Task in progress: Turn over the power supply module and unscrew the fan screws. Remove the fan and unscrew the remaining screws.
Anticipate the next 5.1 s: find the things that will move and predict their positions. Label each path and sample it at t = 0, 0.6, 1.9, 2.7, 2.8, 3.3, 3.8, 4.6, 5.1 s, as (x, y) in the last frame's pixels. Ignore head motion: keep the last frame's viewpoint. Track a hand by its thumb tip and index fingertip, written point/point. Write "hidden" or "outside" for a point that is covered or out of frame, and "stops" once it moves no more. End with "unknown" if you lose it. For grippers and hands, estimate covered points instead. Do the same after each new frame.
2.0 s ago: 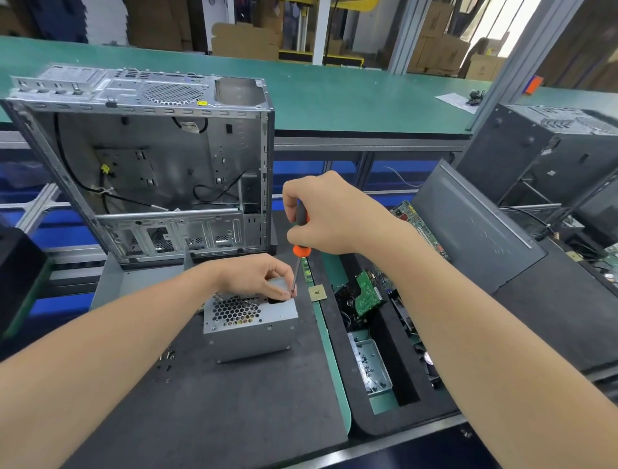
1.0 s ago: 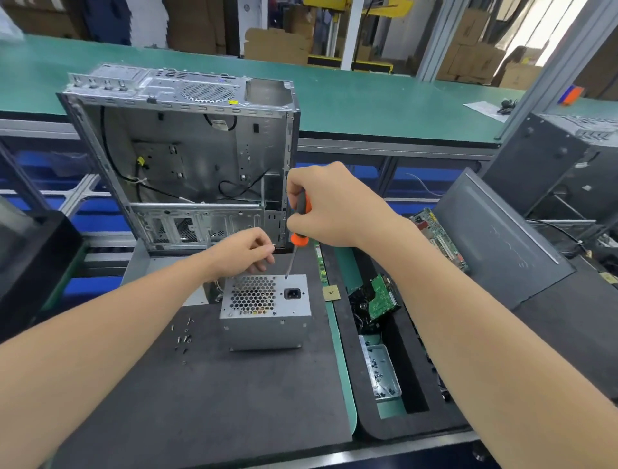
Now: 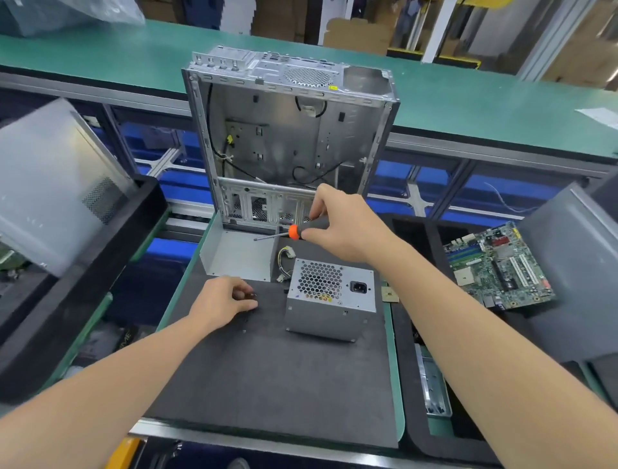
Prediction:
orange and black screwdriver: (295, 232) (337, 259) (328, 297) (294, 302) (293, 303) (292, 304) (291, 303) (291, 303) (312, 295)
grey metal power supply housing: (330, 298) (329, 302) (335, 369) (327, 360) (328, 361) (329, 360) (329, 360) (328, 358) (323, 343)
power supply circuit board with wires: hidden hidden (327, 342) (350, 337) (350, 338) (351, 337) (350, 336) (349, 336) (323, 328)
left hand: (255, 302)/(252, 297) (317, 267)/(320, 277) (325, 269)/(340, 291) (355, 352)/(344, 332) (356, 352)/(343, 333) (349, 352)/(342, 333) (349, 349)/(342, 332) (349, 351)/(350, 321) (315, 347)/(313, 292)
right hand: (298, 229)/(316, 217) (339, 275)/(346, 267) (321, 321)/(329, 317) (355, 356)/(375, 356) (355, 357)/(372, 357) (356, 351)/(370, 357) (359, 352)/(373, 361) (373, 340)/(380, 341) (349, 309)/(353, 316)

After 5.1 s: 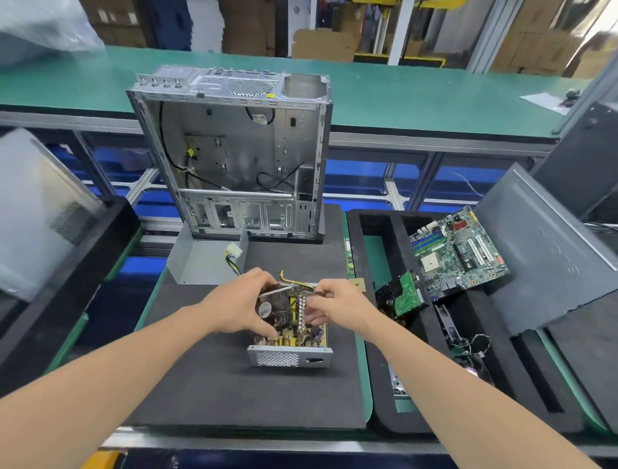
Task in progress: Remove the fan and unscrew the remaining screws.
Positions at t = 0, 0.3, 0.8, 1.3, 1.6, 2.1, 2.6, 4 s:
orange and black screwdriver: (273, 291) (260, 264) (203, 213) (218, 235) (222, 241) (174, 249) (281, 254) (301, 286)
small black cooling fan: (271, 309) (261, 280) (197, 236) (211, 253) (210, 261) stops
power supply circuit board with wires: (295, 324) (295, 324) (295, 324) (295, 324) (295, 324) (295, 324) (295, 324) (291, 336)
left hand: (278, 340)/(276, 288) (273, 301)/(267, 261) (198, 249)/(198, 210) (220, 260)/(205, 240) (219, 269)/(210, 237) (209, 224)/(210, 235) (260, 221)/(279, 229) (302, 319)/(300, 316)
right hand: (310, 301)/(314, 307) (298, 265)/(296, 272) (242, 212)/(233, 212) (247, 225)/(240, 224) (245, 234)/(241, 230) (251, 216)/(245, 217) (284, 251)/(293, 251) (289, 278)/(296, 275)

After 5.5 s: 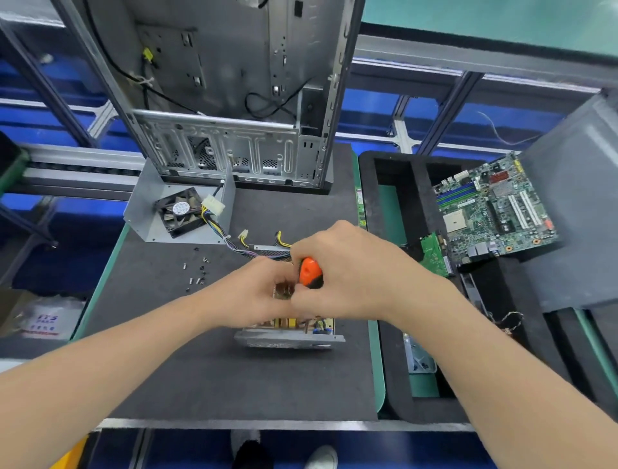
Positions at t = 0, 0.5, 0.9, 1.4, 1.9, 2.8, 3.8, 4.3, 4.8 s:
orange and black screwdriver: (310, 275) (297, 297) (308, 300) (311, 301) (307, 315) (313, 289) (308, 301) (310, 286) (312, 302)
grey metal power supply housing: (290, 329) (298, 327) (302, 321) (307, 322) (310, 326) (304, 330) (308, 331) (309, 330) (305, 334)
power supply circuit board with wires: (295, 319) (289, 291) (288, 282) (286, 279) (289, 276) (284, 277) (278, 278) stops
left hand: (312, 310)/(302, 307) (323, 322)/(325, 323) (317, 318)/(311, 318) (315, 315)/(311, 316) (309, 313)/(314, 316) (322, 309)/(319, 319) (323, 318)/(318, 320) (325, 318)/(319, 321) (325, 309)/(319, 330)
right hand: (297, 287)/(322, 280) (293, 296)/(309, 287) (300, 303)/(305, 279) (324, 318)/(307, 305) (305, 269)/(321, 277) (309, 279)/(325, 278) (320, 317)/(305, 311) (278, 272)/(334, 287) (330, 311)/(309, 326)

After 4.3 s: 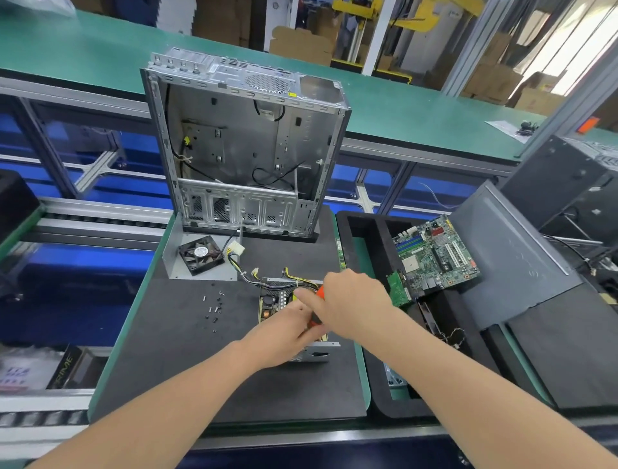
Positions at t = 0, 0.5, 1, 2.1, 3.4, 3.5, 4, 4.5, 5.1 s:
orange and black screwdriver: (320, 298) (320, 310) (314, 317) (316, 311) (302, 280) (304, 277) (307, 279) (312, 283) (314, 282)
grey metal power supply housing: (308, 346) (308, 346) (307, 346) (309, 346) (296, 334) stops
power supply circuit board with wires: (283, 304) (285, 304) (283, 303) (283, 304) (293, 330) stops
left hand: (327, 325)/(320, 332) (329, 316)/(325, 331) (326, 324)/(323, 333) (327, 321)/(323, 334) (306, 318)/(299, 306) (308, 316)/(299, 307) (307, 317)/(300, 310) (306, 322)/(305, 311) (310, 321)/(309, 310)
right hand: (298, 289)/(336, 298) (333, 316)/(319, 328) (300, 293)/(325, 295) (324, 314)/(315, 314) (290, 291)/(291, 278) (289, 283)/(292, 274) (291, 283)/(296, 274) (295, 291)/(299, 278) (297, 289)/(301, 277)

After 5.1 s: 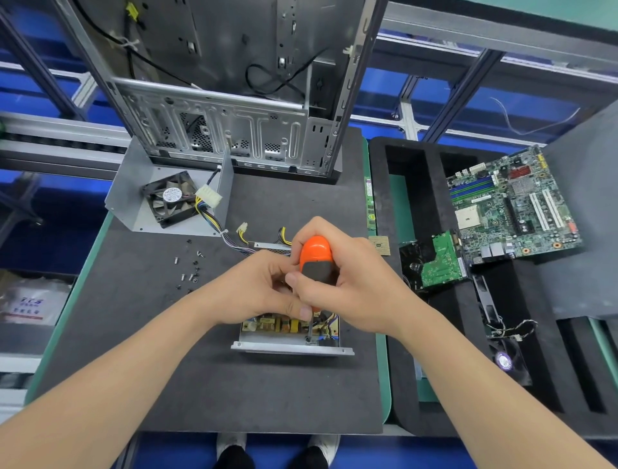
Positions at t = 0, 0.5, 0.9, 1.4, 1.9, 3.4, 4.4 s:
orange and black screwdriver: (318, 268) (318, 270) (321, 267) (312, 230) (245, 224) (378, 219) (323, 262)
power supply circuit board with wires: (290, 322) (290, 323) (292, 320) (294, 300) stops
left hand: (312, 318)/(309, 306) (312, 318)/(306, 307) (307, 315)/(315, 292) (283, 331)/(287, 311) (229, 301)/(216, 300) (249, 252)/(252, 228) (275, 287)/(234, 270)
right hand: (288, 278)/(297, 259) (289, 278)/(298, 260) (292, 266)/(301, 249) (270, 224)/(286, 203) (202, 215)/(217, 193) (355, 197)/(366, 205) (310, 280)/(330, 266)

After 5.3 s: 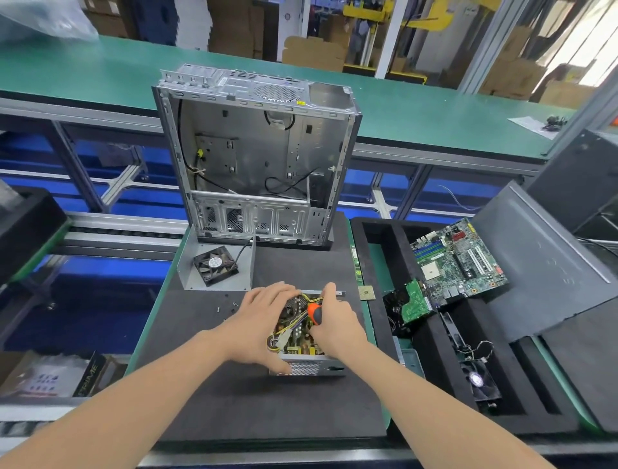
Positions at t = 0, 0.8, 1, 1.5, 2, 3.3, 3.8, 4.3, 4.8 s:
orange and black screwdriver: (315, 313) (334, 305) (338, 306) (334, 305) (351, 313) (403, 290) (408, 252) (326, 235) (310, 255)
grey metal power supply housing: (305, 353) (309, 351) (311, 352) (318, 350) (317, 348) (317, 340) stops
power supply circuit board with wires: (299, 331) (317, 331) (323, 333) (321, 329) (334, 330) (383, 319) (386, 284) (311, 258) (299, 275)
left hand: (294, 372)/(301, 289) (295, 374)/(303, 288) (301, 371)/(307, 286) (312, 359)/(301, 287) (314, 359)/(300, 284) (345, 298)/(336, 289) (356, 258)/(351, 245) (269, 220)/(268, 234) (263, 241)/(258, 258)
right hand: (318, 327)/(324, 298) (337, 318)/(340, 297) (340, 320)/(343, 298) (336, 319)/(330, 281) (354, 322)/(343, 287) (403, 303)/(400, 278) (406, 266)/(406, 243) (327, 245)/(329, 223) (312, 265)/(313, 244)

